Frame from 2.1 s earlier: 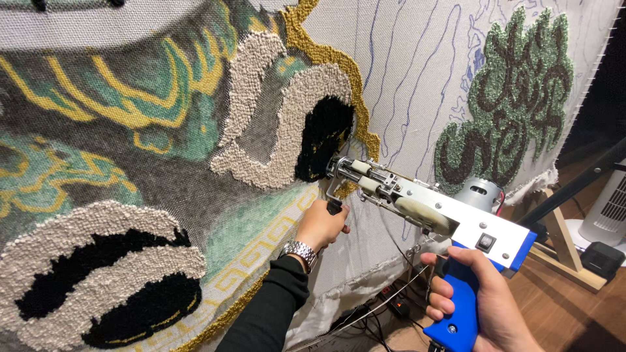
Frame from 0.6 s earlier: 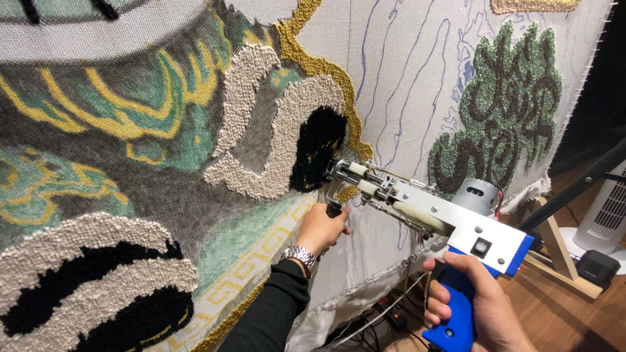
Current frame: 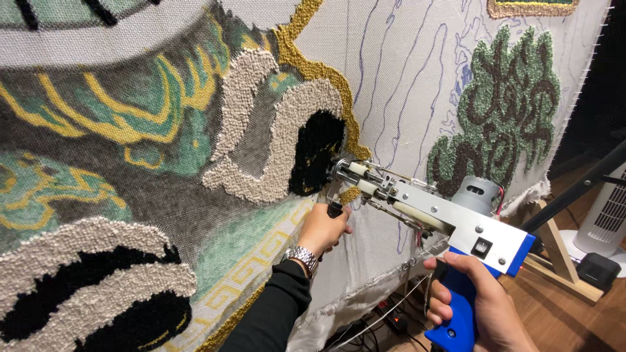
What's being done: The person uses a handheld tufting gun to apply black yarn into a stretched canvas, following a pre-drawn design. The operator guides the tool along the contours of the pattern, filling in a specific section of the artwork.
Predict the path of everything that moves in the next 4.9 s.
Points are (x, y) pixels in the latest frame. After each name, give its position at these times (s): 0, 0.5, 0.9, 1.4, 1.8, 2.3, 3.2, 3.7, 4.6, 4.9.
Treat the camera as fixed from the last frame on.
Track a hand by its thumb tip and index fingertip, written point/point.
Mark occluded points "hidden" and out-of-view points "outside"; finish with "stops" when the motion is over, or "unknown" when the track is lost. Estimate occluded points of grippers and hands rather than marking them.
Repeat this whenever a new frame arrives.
silver tufting gun with blue handle: (444, 220) (444, 217) (448, 215) (449, 212) (452, 210) (451, 208) (453, 206) (453, 205) (449, 201) (452, 195)
left hand: (349, 206)/(346, 223) (351, 205)/(347, 217) (351, 204)/(348, 213) (353, 201)/(349, 208) (355, 199)/(352, 211) (355, 197)/(353, 211) (360, 194)/(354, 210) (362, 192)/(352, 213) (365, 189)/(353, 207) (364, 184)/(354, 199)
right hand: (450, 252)/(424, 262) (455, 258)/(437, 270) (454, 248)/(429, 258) (457, 247)/(433, 258) (462, 249)/(438, 258) (461, 249)/(437, 257) (462, 250)/(442, 259) (459, 245)/(441, 256) (458, 245)/(446, 259) (461, 239)/(447, 248)

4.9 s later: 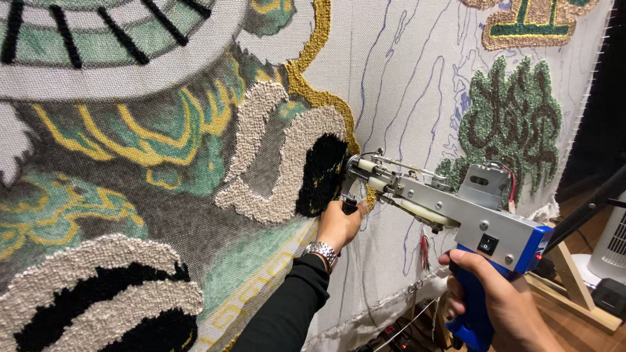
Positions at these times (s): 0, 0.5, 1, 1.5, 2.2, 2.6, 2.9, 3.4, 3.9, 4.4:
silver tufting gun with blue handle: (448, 213) (454, 208) (457, 199) (458, 195) (508, 194) (551, 207) (559, 209) (594, 212) (515, 241) (504, 234)
left hand: (366, 204)/(357, 218) (368, 198)/(358, 213) (369, 194)/(359, 208) (369, 190)/(360, 205) (406, 201)/(402, 193) (439, 215)/(437, 213) (447, 214)/(432, 206) (452, 224)/(459, 220) (412, 253)/(420, 252) (402, 261)/(414, 257)
right hand: (457, 255)/(446, 265) (464, 249)/(451, 258) (467, 242)/(454, 251) (469, 234)/(455, 248) (539, 237)/(511, 254) (596, 257)/(544, 263) (606, 255)/(557, 263) outside/(581, 266) (551, 276)/(537, 301) (550, 270)/(527, 285)

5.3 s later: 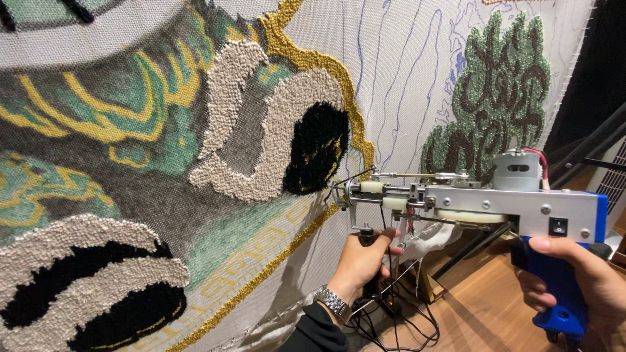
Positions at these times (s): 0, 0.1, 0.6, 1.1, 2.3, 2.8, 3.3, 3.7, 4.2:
silver tufting gun with blue handle: (489, 206) (492, 207) (487, 205) (480, 207) (452, 210) (416, 234) (421, 233) (421, 226) (422, 222)
left hand: (391, 232)/(397, 239) (389, 234)/(399, 238) (384, 240)/(394, 247) (382, 239)/(391, 246) (362, 231)/(366, 241) (334, 226)/(328, 237) (323, 225)/(312, 235) (324, 219)/(311, 229) (326, 218)/(313, 226)
right hand: (537, 241)/(521, 263) (540, 242)/(524, 264) (527, 240)/(503, 256) (521, 239)/(501, 257) (493, 246)/(458, 259) (425, 269)/(404, 280) (430, 269)/(408, 287) (433, 264)/(410, 283) (437, 262)/(409, 277)

